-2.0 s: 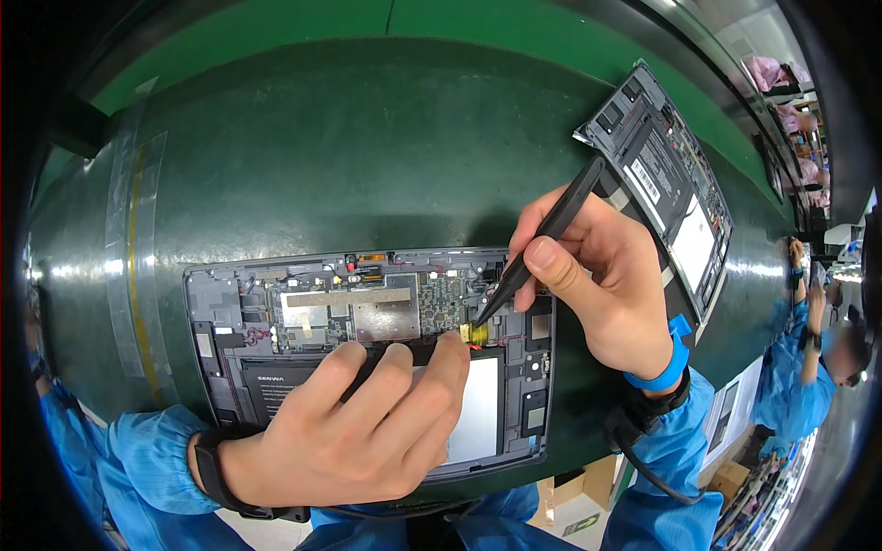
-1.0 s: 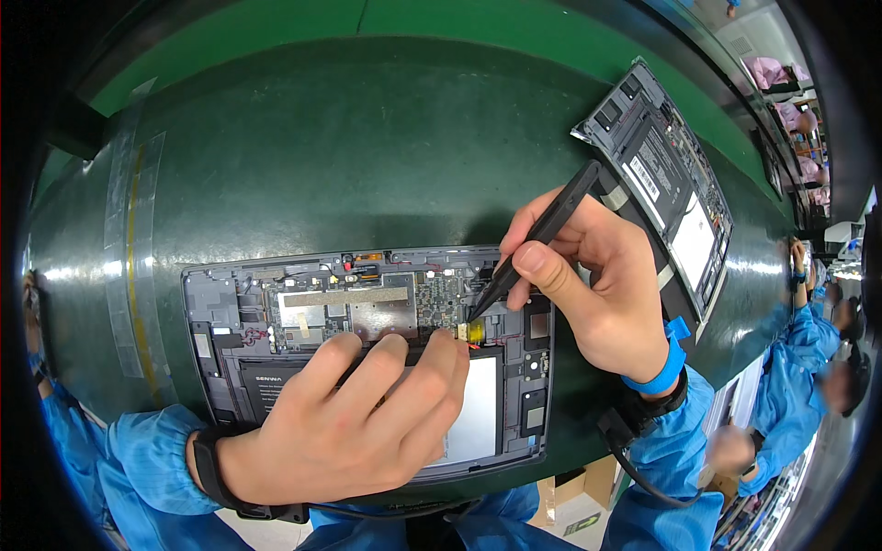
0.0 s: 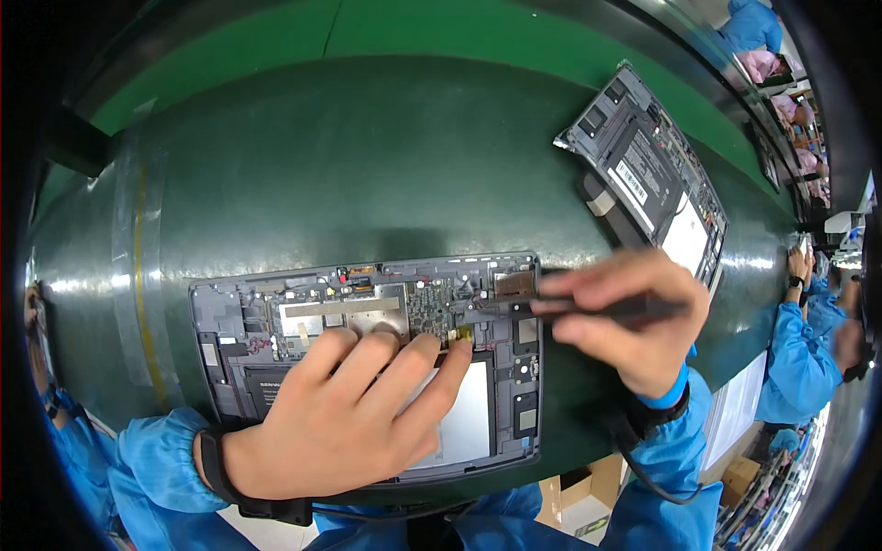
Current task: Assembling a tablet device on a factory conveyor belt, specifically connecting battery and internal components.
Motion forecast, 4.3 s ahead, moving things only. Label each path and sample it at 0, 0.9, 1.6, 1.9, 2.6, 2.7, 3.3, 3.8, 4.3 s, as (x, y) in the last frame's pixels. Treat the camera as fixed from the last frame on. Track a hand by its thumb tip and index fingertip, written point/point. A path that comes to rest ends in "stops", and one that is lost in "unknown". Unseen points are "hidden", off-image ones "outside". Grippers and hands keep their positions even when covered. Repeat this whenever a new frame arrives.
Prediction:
black tweezers: (579, 306) (562, 330) (573, 313) (574, 326) (487, 390) (490, 390) (492, 393) (487, 428) (500, 418)
left hand: (412, 405)/(456, 350) (407, 409)/(444, 350) (315, 464)/(334, 420) (353, 479)/(365, 435) (386, 471)/(385, 419) (388, 474)/(388, 421) (392, 476)/(389, 425) (385, 476)/(388, 427) (383, 475)/(388, 425)
right hand: (555, 320)/(573, 289) (530, 350)/(551, 327) (551, 331)/(565, 306) (543, 350)/(549, 317) (472, 405)/(471, 375) (473, 406)/(469, 376) (476, 410)/(472, 379) (474, 438)/(476, 416) (482, 434)/(494, 410)

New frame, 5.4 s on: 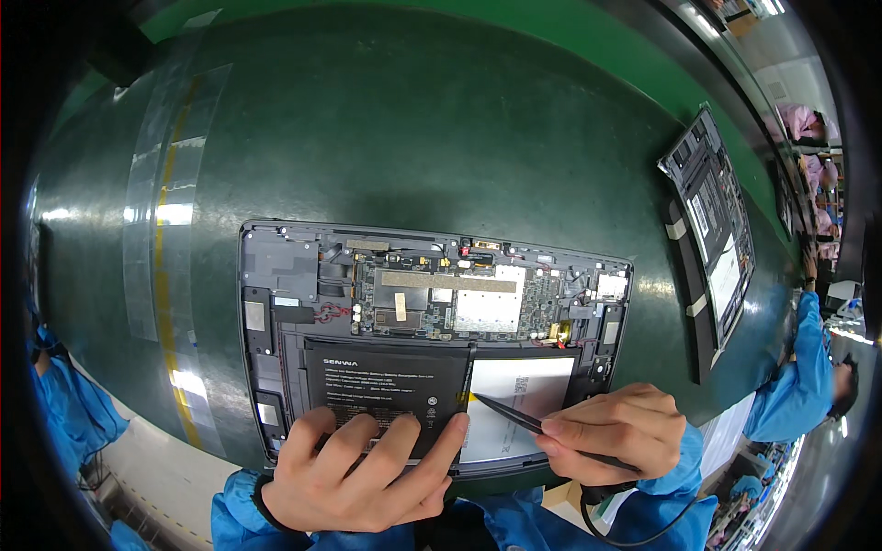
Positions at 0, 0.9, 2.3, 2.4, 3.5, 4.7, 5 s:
black tweezers: (555, 434) (564, 419) (559, 434) (557, 434) (573, 405) (566, 424) (566, 424)
left hand: (441, 479)/(447, 426) (429, 476)/(451, 423) (445, 479)/(444, 425) (445, 479)/(443, 425) (449, 484)/(428, 432) (454, 493)/(434, 434) (454, 490)/(431, 435)
right hand: (531, 444)/(547, 423) (538, 434)/(561, 409) (542, 444)/(550, 425) (542, 446)/(549, 427) (552, 407)/(564, 397) (538, 420)/(558, 412) (539, 423)/(558, 413)

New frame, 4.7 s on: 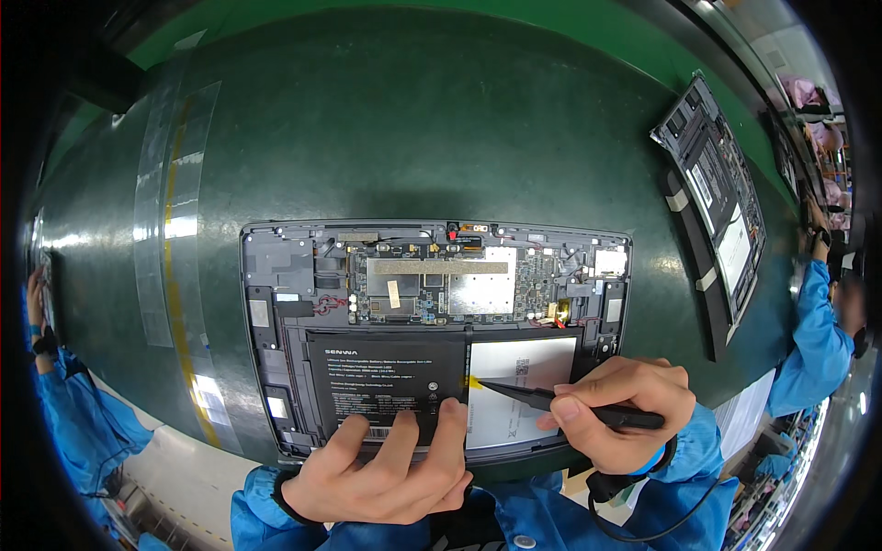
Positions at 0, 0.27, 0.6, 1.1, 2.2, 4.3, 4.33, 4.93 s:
black tweezers: (572, 406) (572, 407) (570, 408) (594, 386) (658, 364) (693, 306) (684, 302) (580, 402)
open tablet with black backing panel: (712, 202) (712, 202) (712, 202) (712, 202) (712, 202) (653, 206) (637, 203) (419, 329)
left hand: (465, 480)/(443, 421) (465, 478)/(440, 422) (462, 476)/(437, 424) (466, 468)/(433, 423) (209, 432)/(186, 345) (621, 124)/(581, 120) (596, 137)/(554, 124) (353, 447)/(234, 322)
right hand: (544, 403)/(563, 394) (544, 406)/(562, 396) (543, 410)/(561, 394) (567, 394)/(585, 381) (677, 364)/(653, 346) (692, 289)/(684, 267) (681, 292)/(676, 266) (546, 413)/(579, 352)

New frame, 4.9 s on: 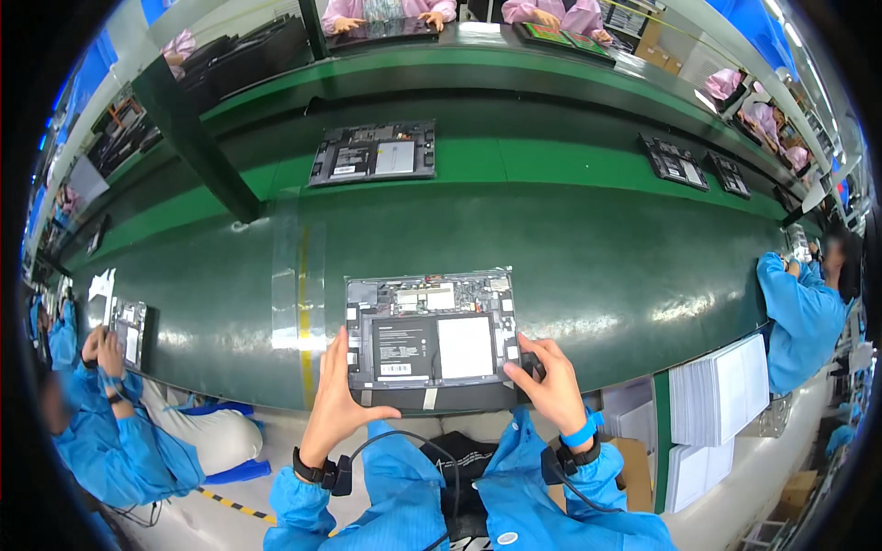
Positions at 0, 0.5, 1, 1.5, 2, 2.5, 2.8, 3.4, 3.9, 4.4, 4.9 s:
black tweezers: (529, 365) (549, 357) (503, 327) (467, 340) (463, 342) (462, 345) (461, 343) (489, 322) (505, 320) (497, 323) (492, 323)
left hand: (398, 413)/(341, 327) (395, 391)/(343, 324) (439, 393)/(437, 347) (426, 372)/(430, 350) (428, 375)/(425, 361) (425, 367)/(430, 349) (426, 369)/(430, 351) (434, 366)/(434, 350) stops
right hand: (506, 369)/(522, 338) (534, 352)/(537, 330) (474, 329)/(467, 303) (460, 368)/(445, 337) (449, 369)/(440, 339) (450, 367)/(443, 340) (448, 366)/(443, 339) (482, 341)/(488, 319) (502, 330)/(498, 310) (497, 326)/(497, 319) (491, 324)/(493, 319)

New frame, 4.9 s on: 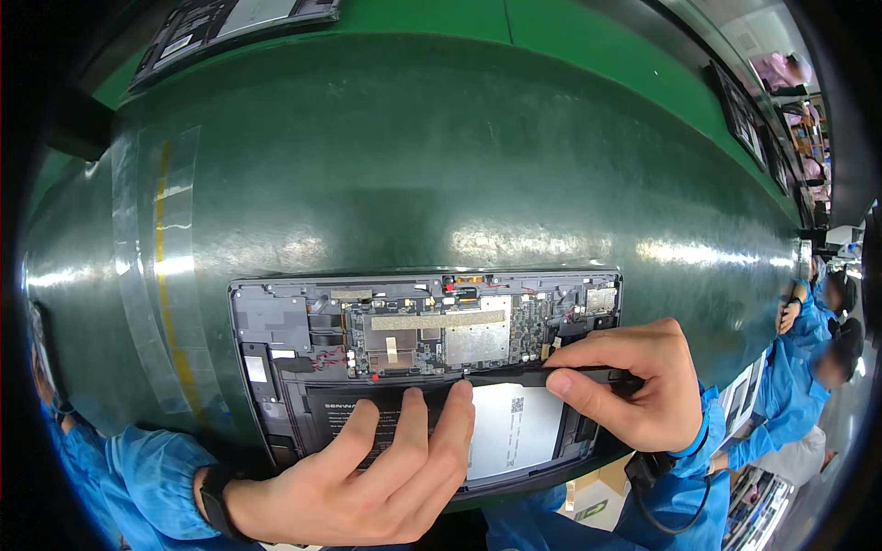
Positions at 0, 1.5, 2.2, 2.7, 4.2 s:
right hand: (553, 382)/(554, 364) (557, 379)/(554, 370) (556, 377)/(552, 368) (554, 376)/(550, 370) (541, 396)/(556, 372)

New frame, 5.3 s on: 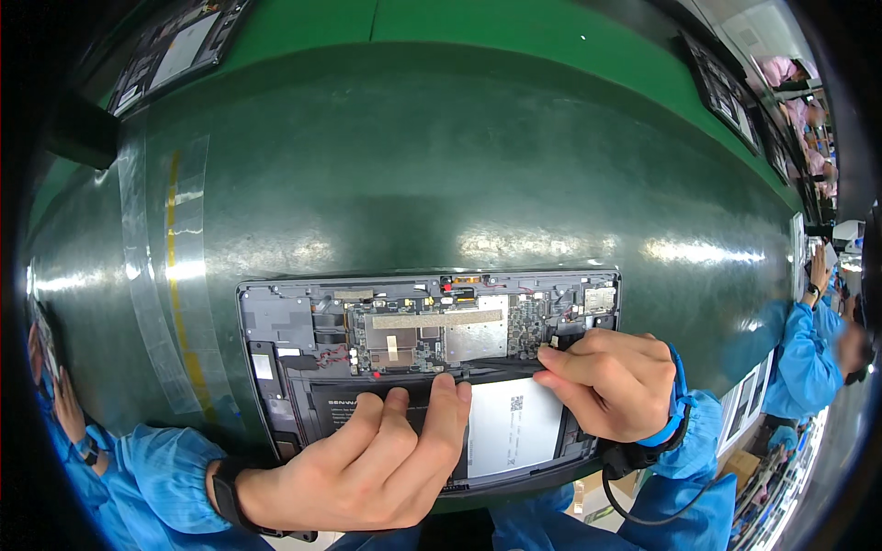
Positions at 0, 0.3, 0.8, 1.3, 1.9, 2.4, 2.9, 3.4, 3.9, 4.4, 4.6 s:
black tweezers: (537, 369) (542, 365) (527, 550) (196, 296) (214, 265) (214, 264) (210, 266) (189, 284) (649, 432) (551, 409) (535, 408)
small yellow tape piece: hidden hidden hidden hidden hidden hidden (207, 316) (179, 352) (561, 422) (464, 391) (448, 390)
left hand: (430, 449)/(445, 396) (423, 446)/(441, 390) outside/(452, 547) (217, 421)/(180, 390) (232, 406)/(209, 372) (232, 404)/(210, 371) (233, 402)/(211, 370) (232, 407)/(204, 374) (296, 486)/(262, 463) (417, 454)/(445, 422) (423, 452)/(445, 417)
right hand: (539, 374)/(549, 353) (539, 381)/(551, 354) outside/(488, 548) (182, 309)/(197, 282) (200, 269)/(212, 254) (201, 266)/(211, 252) (198, 274)/(212, 259) (170, 289)/(185, 251) (641, 429)/(654, 410) (535, 412)/(552, 396) (520, 411)/(535, 398)

